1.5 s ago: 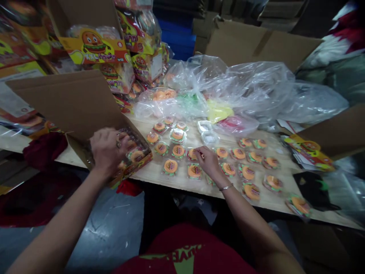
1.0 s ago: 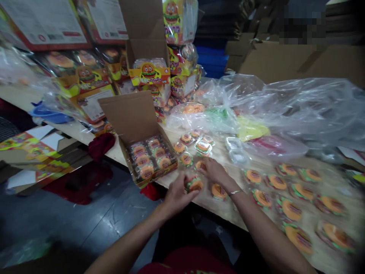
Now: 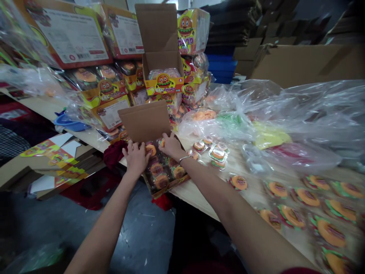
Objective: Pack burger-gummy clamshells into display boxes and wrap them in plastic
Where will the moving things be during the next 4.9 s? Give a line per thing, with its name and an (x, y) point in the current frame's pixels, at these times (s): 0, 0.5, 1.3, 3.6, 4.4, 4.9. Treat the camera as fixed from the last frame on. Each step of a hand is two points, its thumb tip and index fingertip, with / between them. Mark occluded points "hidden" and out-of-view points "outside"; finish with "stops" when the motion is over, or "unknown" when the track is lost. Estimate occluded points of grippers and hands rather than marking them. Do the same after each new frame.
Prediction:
burger gummy clamshell: (200, 167) (200, 167) (197, 169) hidden (172, 152) (172, 152)
burger gummy clamshell: (193, 155) (193, 155) (193, 155) (172, 160) (149, 168) (160, 173)
burger gummy clamshell: (199, 146) (199, 146) (199, 146) (201, 154) (202, 149) (180, 162)
burger gummy clamshell: (217, 155) (215, 153) (222, 162) stops
left hand: (149, 152)/(145, 143) (190, 163)/(188, 157) (155, 160)/(149, 155) (179, 148)/(179, 158) (152, 168)/(144, 161) (167, 176)/(172, 168)
right hand: (160, 147)/(163, 135) (210, 155)/(214, 144) (196, 176)/(197, 163) (197, 154)/(203, 153) (201, 144)/(202, 145) (179, 163)/(180, 157)

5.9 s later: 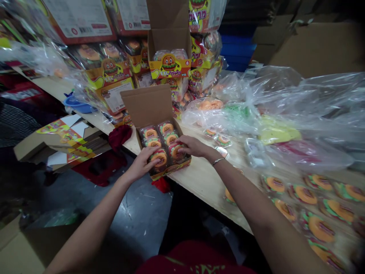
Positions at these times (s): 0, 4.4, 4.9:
cardboard burger display box: (161, 142) hidden (198, 175)
burger gummy clamshell: (159, 158) (192, 192) (192, 192)
burger gummy clamshell: (177, 152) (213, 191) (213, 191)

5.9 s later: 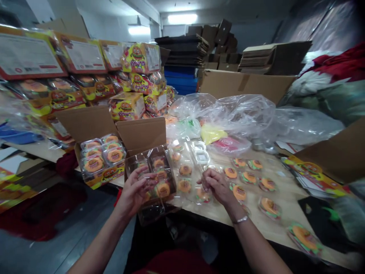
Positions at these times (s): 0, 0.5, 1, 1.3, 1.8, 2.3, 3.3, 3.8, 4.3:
clear plastic divider tray: (174, 179) (155, 184) (146, 185) (151, 181) (150, 179) (152, 177) (154, 173) stops
left hand: (146, 179)/(146, 169) (136, 181)/(140, 173) (119, 167)/(131, 167) (127, 171)/(124, 164) (138, 175)/(132, 163) (165, 173)/(161, 159) (151, 190)/(161, 176) (152, 193)/(160, 177) (152, 194)/(159, 178)
right hand: (207, 177)/(208, 183) (183, 172)/(186, 169) (176, 181)/(169, 167) (170, 176)/(167, 169) (168, 178)/(168, 179) (169, 193)/(166, 178) (172, 186)/(168, 179) (171, 192)/(167, 181) (154, 167)/(157, 158)

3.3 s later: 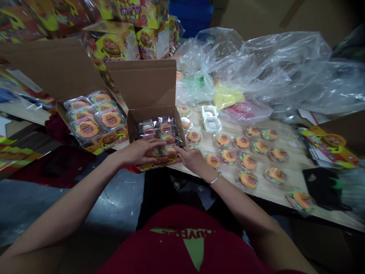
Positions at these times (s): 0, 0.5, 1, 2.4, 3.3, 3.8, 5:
burger gummy clamshell: hidden hidden hidden (193, 150) (158, 116) (160, 119) (165, 119)
burger gummy clamshell: (194, 137) (194, 137) (194, 137) (194, 137) (194, 137) (194, 137) (145, 119)
left hand: (157, 158)/(166, 144) (157, 161)/(165, 145) (158, 162)/(164, 146) (168, 159)/(164, 135) (168, 161)/(162, 140) (168, 161)/(163, 140) (149, 122)/(146, 106)
right hand: (179, 154)/(174, 146) (178, 160)/(174, 149) (157, 134)/(160, 123) (190, 160)/(189, 143) (151, 116)/(162, 111) (155, 123)/(164, 114) (180, 115)/(181, 111)

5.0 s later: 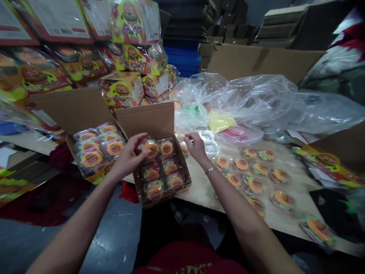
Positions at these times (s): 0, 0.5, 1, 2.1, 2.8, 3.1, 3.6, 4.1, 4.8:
burger gummy clamshell: (184, 147) (186, 150) (171, 147) (169, 155) (170, 159) stops
burger gummy clamshell: (217, 188) (217, 188) (217, 188) (217, 188) (217, 188) (217, 188) (219, 197) (146, 167) (150, 167)
burger gummy clamshell: (256, 206) (256, 206) (256, 206) (256, 206) (256, 206) (256, 206) (252, 204) (194, 173) (176, 177)
left hand: (153, 152)/(150, 137) (148, 152)/(150, 145) (150, 158)/(149, 146) (146, 156)/(141, 144) (170, 175)/(171, 156) (221, 192)/(214, 175) (226, 206)/(216, 192) (142, 173)/(140, 166) (150, 168)/(144, 161)
right hand: (181, 143)/(181, 139) (184, 156)/(189, 143) (168, 156)/(178, 134) (163, 163)/(171, 148) (210, 165)/(207, 160) (278, 195)/(271, 194) (252, 205)/(260, 209) (198, 182)/(199, 165) (180, 184)/(180, 168)

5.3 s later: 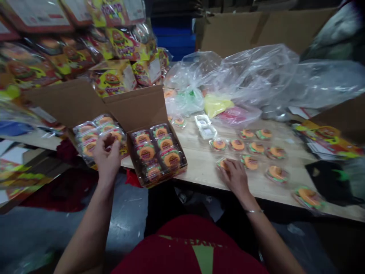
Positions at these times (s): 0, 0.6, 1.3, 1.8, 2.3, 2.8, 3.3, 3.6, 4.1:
burger gummy clamshell: (226, 165) (207, 179) (148, 175) (164, 192) (150, 173) (149, 171) stops
burger gummy clamshell: (219, 144) (219, 144) (218, 152) stops
left hand: (123, 142)/(117, 136) (212, 181)/(209, 169) (142, 172)/(145, 162) (166, 202)/(154, 182) (150, 170)/(152, 160) (149, 172)/(152, 159) (149, 171)/(149, 158) (150, 171)/(150, 157) (145, 169)/(137, 153)
right hand: (222, 169)/(223, 163) (216, 180)/(219, 165) (215, 157)/(216, 149) (164, 211)/(165, 179) (177, 185)/(174, 179) (172, 165)/(171, 150) (172, 166)/(166, 148) (174, 167)/(169, 152) (172, 171)/(173, 148)

